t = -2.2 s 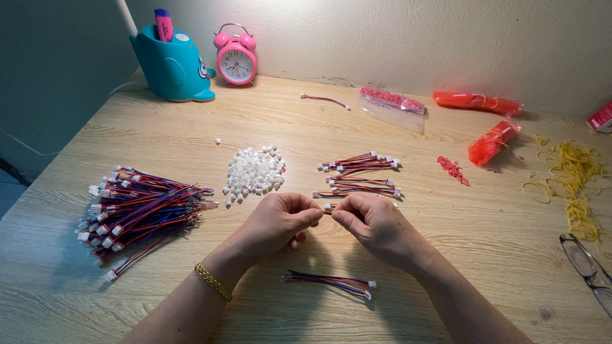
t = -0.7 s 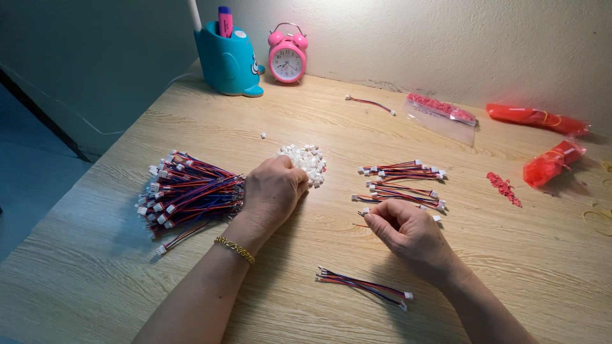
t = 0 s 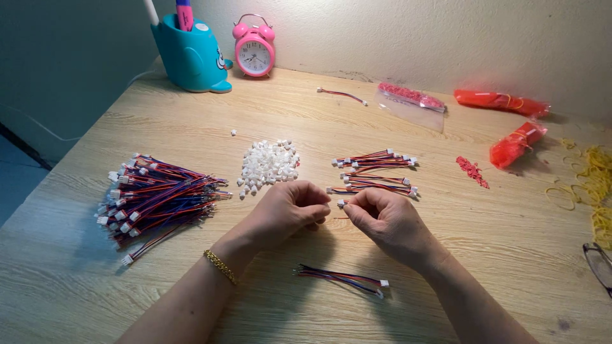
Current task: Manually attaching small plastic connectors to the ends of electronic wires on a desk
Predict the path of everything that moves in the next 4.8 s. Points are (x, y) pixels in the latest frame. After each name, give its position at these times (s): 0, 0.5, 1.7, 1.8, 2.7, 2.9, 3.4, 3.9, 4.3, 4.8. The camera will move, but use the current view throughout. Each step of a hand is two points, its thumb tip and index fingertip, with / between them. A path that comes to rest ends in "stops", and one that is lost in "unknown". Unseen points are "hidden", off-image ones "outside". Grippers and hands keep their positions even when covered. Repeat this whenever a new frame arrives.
left hand: (327, 213)/(330, 204) (332, 213)/(332, 204) (335, 215)/(337, 205) (335, 216)/(336, 206) (338, 215)/(338, 206) (334, 204)/(334, 196) (331, 199)/(332, 196) (330, 201)/(331, 198) (331, 202)/(332, 200) (334, 204)/(333, 202)
right hand: (349, 210)/(348, 214) (346, 213)/(345, 216) (346, 214)/(349, 220) (348, 213)/(350, 218) (343, 207)/(346, 214) (343, 200)/(339, 196) (339, 206)/(341, 207) (342, 204)/(348, 207) (344, 203)/(348, 205) (341, 206)/(345, 209)

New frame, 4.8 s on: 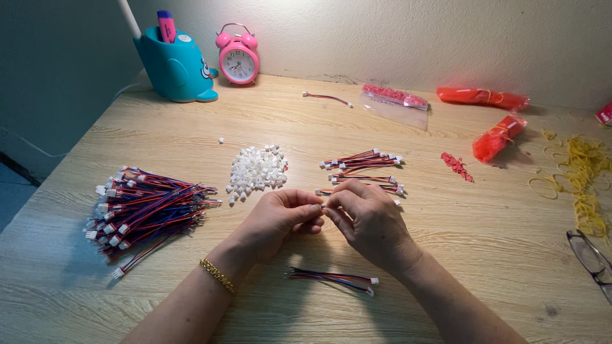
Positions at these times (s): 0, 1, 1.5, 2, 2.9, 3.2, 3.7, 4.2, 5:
three-wire cable with white plug: (330, 205) (359, 206) (359, 206) (359, 206) (359, 206) (359, 206) hidden hidden hidden
three-wire cable with white plug: (335, 275) (335, 270) (345, 228) (339, 219) (343, 208) (343, 211) (315, 202) (339, 187) (321, 190)
left hand: (322, 206)/(322, 204) (325, 221)/(330, 214) (341, 231)/(345, 227) (331, 224)/(335, 221) (306, 208)/(308, 211) (308, 212)/(311, 215) (309, 203)/(311, 203) (303, 196)/(306, 192) (312, 190)/(312, 191)
right hand: (328, 208)/(332, 211) (368, 270)/(371, 271) (353, 227)/(351, 231) (349, 223)/(345, 214) (378, 200)/(377, 208) (376, 206)/(377, 207) (321, 202)/(324, 209) (340, 183)/(343, 189) (330, 192)/(331, 198)

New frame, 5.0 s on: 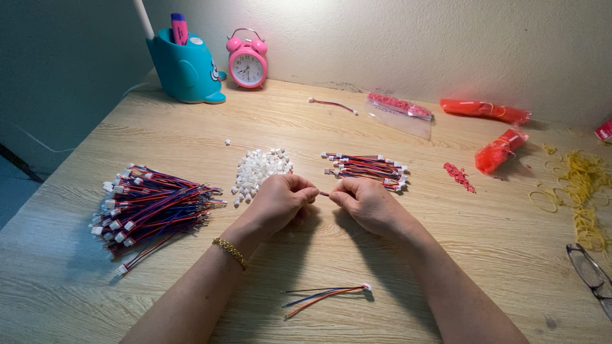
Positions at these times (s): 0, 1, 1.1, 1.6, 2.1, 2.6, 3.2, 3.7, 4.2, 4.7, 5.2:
left hand: (317, 195)/(317, 195) (302, 176)/(302, 178) (280, 158)/(279, 157) (295, 168)/(294, 171) (284, 167)/(284, 169) (291, 169)/(284, 169) (295, 166)/(291, 163) (299, 162)/(294, 164) (438, 160)/(434, 165) (351, 149)/(352, 150) (294, 184)/(286, 180)
right hand: (334, 197)/(335, 202) (325, 192)/(322, 192) (328, 191)/(326, 192) (332, 192)/(328, 192) (332, 192)/(329, 192) (332, 194)/(329, 195) (331, 197)/(329, 199) (330, 198)/(329, 199) (336, 201)/(336, 202) (326, 200)/(325, 199) (329, 200)/(328, 200)

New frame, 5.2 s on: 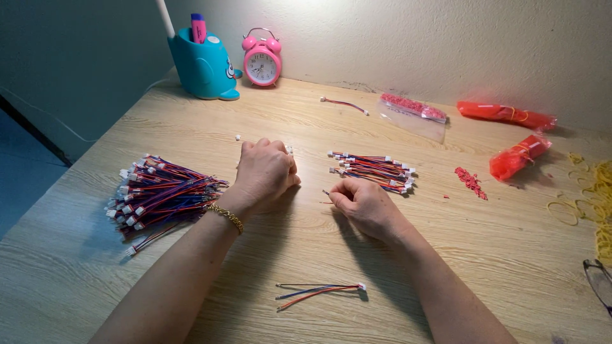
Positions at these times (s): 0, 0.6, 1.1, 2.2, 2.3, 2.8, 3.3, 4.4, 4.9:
left hand: (299, 180)/(291, 176) (328, 189)/(326, 180) (322, 184)/(325, 175) (325, 191)/(324, 175) (324, 192)/(324, 176) (325, 192)/(325, 175) (325, 190)/(325, 176) (328, 192)/(327, 178) (329, 184)/(329, 189)

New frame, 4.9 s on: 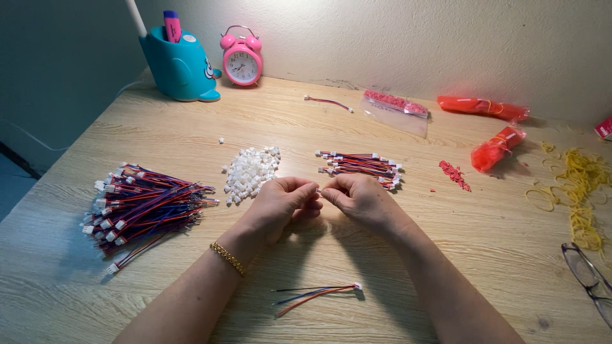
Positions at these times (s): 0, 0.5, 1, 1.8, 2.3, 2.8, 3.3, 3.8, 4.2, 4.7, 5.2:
three-wire cable with white plug: (323, 193) (321, 193) (319, 189) (317, 185) (316, 185) (319, 187) (346, 185) (356, 192) stops
three-wire cable with white plug: (318, 291) (318, 291) (318, 291) (318, 291) (318, 291) (318, 291) (322, 292) (326, 292) (334, 208) (337, 211) (339, 199)
small white plastic connector: (318, 190) (318, 189) (314, 187) (311, 186) (310, 187) (314, 187) (330, 182) (335, 185) stops
left hand: (318, 185)/(319, 189) (318, 184)/(320, 188) (311, 178)/(314, 184) (308, 178)/(305, 173) (308, 179)/(306, 175) (310, 179)/(307, 174) (305, 172)/(304, 168) (329, 204)/(333, 192) (324, 184)/(333, 195) (334, 212)/(338, 212) (306, 195)/(308, 196)
right hand: (325, 192)/(326, 196) (321, 189)/(321, 191) (323, 191)/(318, 188) (324, 188)/(325, 187) (323, 188)/(325, 188) (319, 188)/(324, 191) (339, 186)/(339, 183) (351, 290)/(359, 281) (347, 213)/(350, 197) (339, 218)/(337, 195) (363, 210)/(368, 191)

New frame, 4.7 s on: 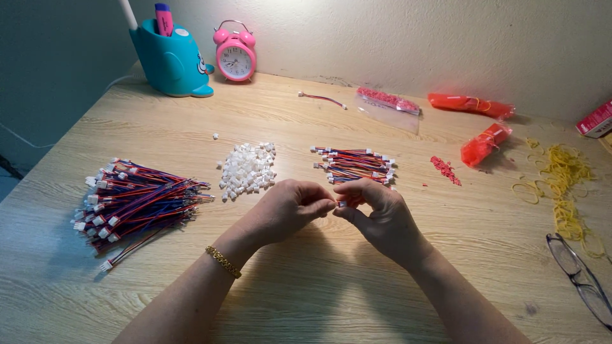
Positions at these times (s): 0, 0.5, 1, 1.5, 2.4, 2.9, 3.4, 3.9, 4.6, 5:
three-wire cable with white plug: (333, 204) (335, 193) (315, 194) (318, 188) stops
left hand: (331, 205)/(334, 205) (302, 189)/(304, 190) (308, 194)/(310, 195) (311, 187)/(311, 187) (310, 184)/(310, 186) (315, 185)/(313, 186) stops
right hand: (335, 211)/(334, 188) (359, 203)/(363, 185) (320, 195)/(320, 202) (326, 189)/(326, 194) (327, 187)/(327, 193) (328, 185)/(328, 192) (327, 185)/(327, 191) (328, 184)/(327, 190) (329, 186)/(331, 194) (323, 188)/(320, 186)

